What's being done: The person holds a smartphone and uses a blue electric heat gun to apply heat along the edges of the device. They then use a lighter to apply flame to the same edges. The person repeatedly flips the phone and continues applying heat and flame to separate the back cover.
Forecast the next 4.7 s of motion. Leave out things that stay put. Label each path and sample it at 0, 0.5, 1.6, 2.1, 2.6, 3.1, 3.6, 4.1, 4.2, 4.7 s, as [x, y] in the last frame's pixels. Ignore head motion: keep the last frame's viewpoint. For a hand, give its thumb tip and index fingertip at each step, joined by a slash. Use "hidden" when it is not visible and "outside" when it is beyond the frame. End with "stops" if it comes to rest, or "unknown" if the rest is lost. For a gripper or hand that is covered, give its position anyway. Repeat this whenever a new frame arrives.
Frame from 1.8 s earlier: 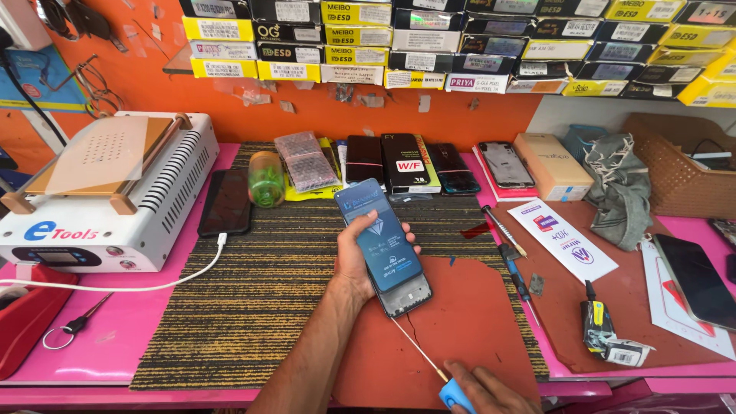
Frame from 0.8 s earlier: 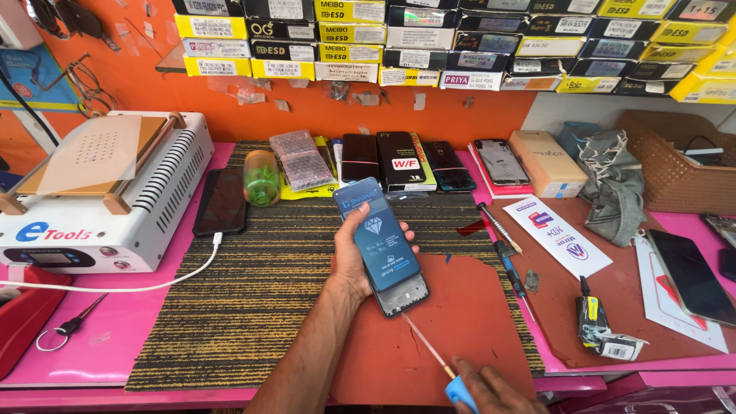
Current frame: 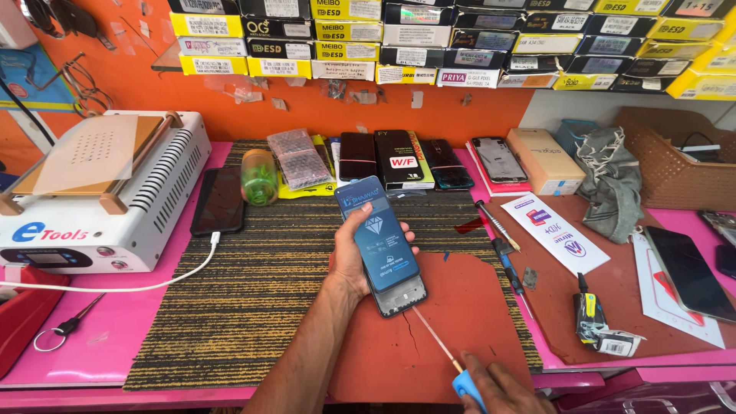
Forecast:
blue electric tool with thin metal rod: [469, 391] [481, 381] [512, 349] [517, 353] [515, 348] [509, 355] [441, 399] [426, 398] [433, 400] [475, 382]
left hand: [366, 206]/[394, 216] [368, 205]/[396, 216] [381, 212]/[412, 230] [382, 213]/[412, 231] [383, 214]/[412, 231] [377, 208]/[407, 225] [348, 203]/[386, 213] [344, 204]/[382, 213] [345, 204]/[382, 213] [355, 207]/[388, 216]
right hand: [471, 394]/[470, 349] [482, 390]/[481, 339] [519, 374]/[498, 322] [522, 378]/[498, 325] [515, 369]/[500, 320] [514, 377]/[496, 324] [440, 402]/[443, 361] [425, 400]/[433, 363] [430, 399]/[438, 362] [472, 390]/[471, 339]

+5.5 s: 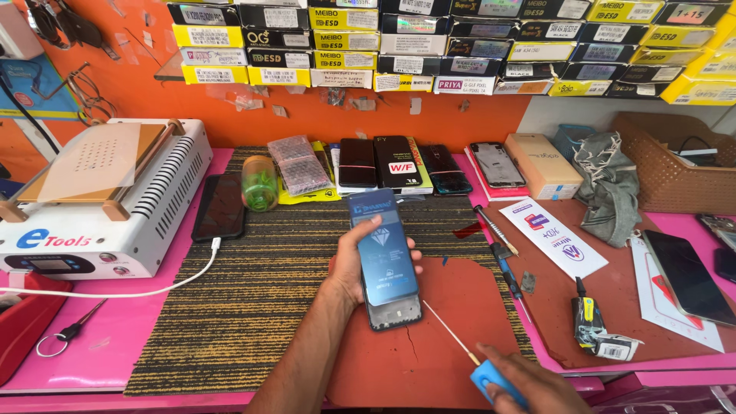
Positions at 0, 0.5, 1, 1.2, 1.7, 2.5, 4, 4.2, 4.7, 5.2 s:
smartphone with loose blue-film screen: [385, 259] [397, 304] [417, 314] [405, 304] [396, 301] [396, 309] [391, 302] [403, 299] stops
blue electric tool with thin metal rod: [497, 385] [531, 378] [528, 374] [525, 371] [484, 404] [504, 376] [533, 345] [512, 363] [492, 356] [481, 346]
left hand: [377, 218]/[404, 231] [424, 290]/[430, 269] [443, 319]/[433, 269] [452, 330]/[430, 267] [425, 298]/[387, 253] [422, 310]/[396, 287] [417, 323]/[400, 264] [423, 301]/[393, 258] [418, 297]/[385, 249] [414, 297]/[377, 240]
right hand: [492, 389]/[483, 340] [524, 352]/[516, 330] [527, 357]/[514, 342] [526, 349]/[514, 337] [485, 413]/[472, 380] [496, 381]/[488, 339] [515, 339]/[524, 318] [500, 355]/[498, 324] [479, 356]/[483, 325] [471, 344]/[476, 315]

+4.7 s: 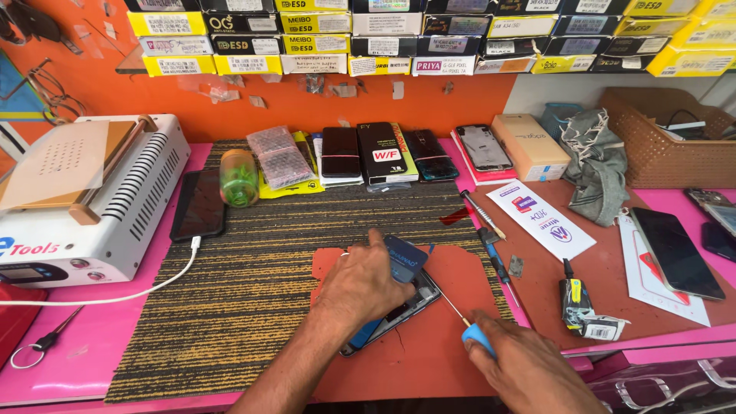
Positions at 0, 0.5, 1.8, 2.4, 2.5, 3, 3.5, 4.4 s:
smartphone with loose blue-film screen: [391, 294] [388, 294] [397, 295] [382, 304] [381, 305] [384, 300] [391, 298] [389, 289]
blue electric tool with thin metal rod: [483, 345] [471, 335] [504, 348] [526, 321] [522, 320] [528, 326] [507, 306] [512, 292]
left hand: [403, 290]/[368, 241] [400, 290]/[361, 232] [413, 298]/[374, 231] [427, 306]/[406, 255] [428, 304]/[410, 253] [413, 318]/[393, 253] [395, 350]/[351, 266] [332, 321]/[312, 261]
right hand: [469, 346]/[472, 314] [460, 335]/[466, 304] [481, 332]/[477, 306] [509, 303]/[508, 271] [501, 300]/[504, 268] [510, 299]/[511, 267] [484, 288]/[501, 257] [550, 288]/[562, 259]

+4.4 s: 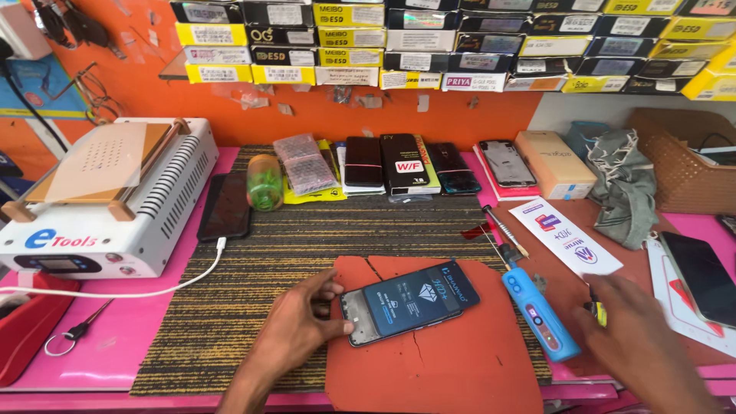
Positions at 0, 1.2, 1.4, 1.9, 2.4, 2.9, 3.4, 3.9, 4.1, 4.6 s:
black glue tube with yellow label: [598, 313] [598, 331] [601, 333] [612, 298] [585, 296] [566, 300] [562, 302] [557, 300] [557, 303] [540, 307]
small black glue cap: hidden [586, 289] [589, 291] [599, 255] [558, 249] [540, 254] [535, 258] [531, 256] [532, 259] [504, 269]
left hand: [351, 331]/[333, 271] [333, 285]/[339, 280] [334, 293]/[337, 284] [349, 322]/[343, 283] [342, 325]/[344, 304] [337, 357]/[345, 347] [318, 349]/[338, 325] [325, 336]/[341, 315] [319, 328]/[338, 320] [312, 299]/[316, 305]
right hand: [570, 310]/[583, 282] [588, 361]/[600, 346] [591, 358]/[603, 349] [603, 327]/[626, 331] [581, 328]/[602, 325] [568, 331]/[584, 321] [564, 335]/[578, 320] [562, 332]/[575, 317] [560, 332]/[576, 320] [557, 335]/[564, 317]

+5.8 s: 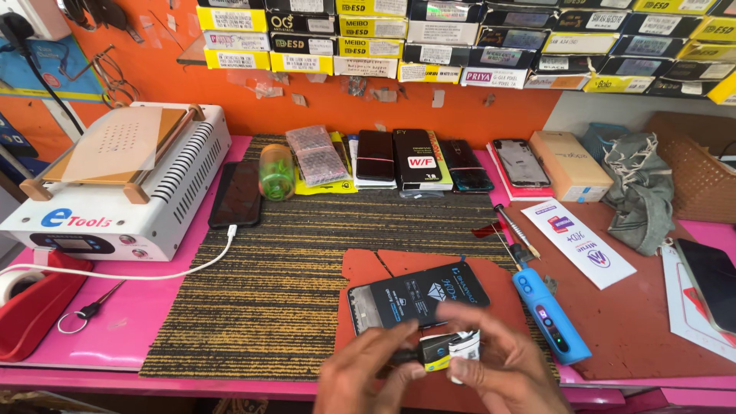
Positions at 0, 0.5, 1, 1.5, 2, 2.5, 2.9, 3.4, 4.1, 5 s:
black glue tube with yellow label: [449, 350] [418, 305] [392, 267] [377, 262] [373, 279] [370, 282] [373, 281] [372, 282] [373, 284] [378, 302]
left hand: [418, 368]/[416, 329] [314, 278]/[311, 273] [311, 283]/[312, 268] [309, 284]/[311, 270] stops
right hand: [455, 361]/[445, 319] [414, 317]/[417, 287] [383, 275]/[387, 253] [374, 269]/[381, 248] [366, 286]/[376, 260] [365, 292]/[374, 279] [368, 289]/[376, 273] [369, 291]/[377, 277] [370, 293]/[379, 284] [372, 309]/[385, 297]

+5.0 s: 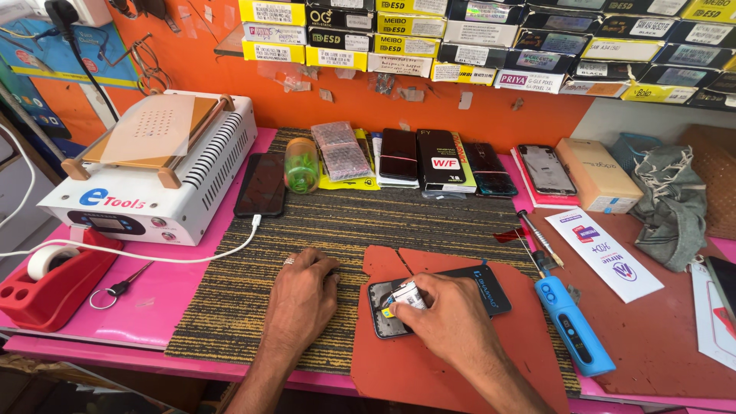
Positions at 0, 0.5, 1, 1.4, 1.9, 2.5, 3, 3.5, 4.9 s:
smartphone with loose blue-film screen: [437, 301] [437, 301] [437, 301] [437, 301] [444, 300] [445, 295] [441, 303] [451, 291] [446, 295]
black glue tube with yellow label: [403, 299] [406, 311] [410, 321] [429, 311] [533, 309] [549, 313] [552, 333] [529, 337] [533, 331]
left hand: [333, 277]/[334, 267] [332, 277]/[334, 266] [332, 278]/[334, 267] [332, 279]/[335, 267] [402, 291]/[382, 252] [451, 321]/[453, 241] [445, 323]/[451, 249] [442, 324]/[439, 235] [435, 323]/[436, 238]
right hand: [397, 306]/[410, 295] [401, 318]/[413, 302] [406, 330]/[418, 315] [424, 320]/[433, 306] [536, 307]/[534, 291] [554, 317]/[547, 298] [556, 332]/[551, 313] [523, 338]/[529, 324] [527, 333]/[535, 320]

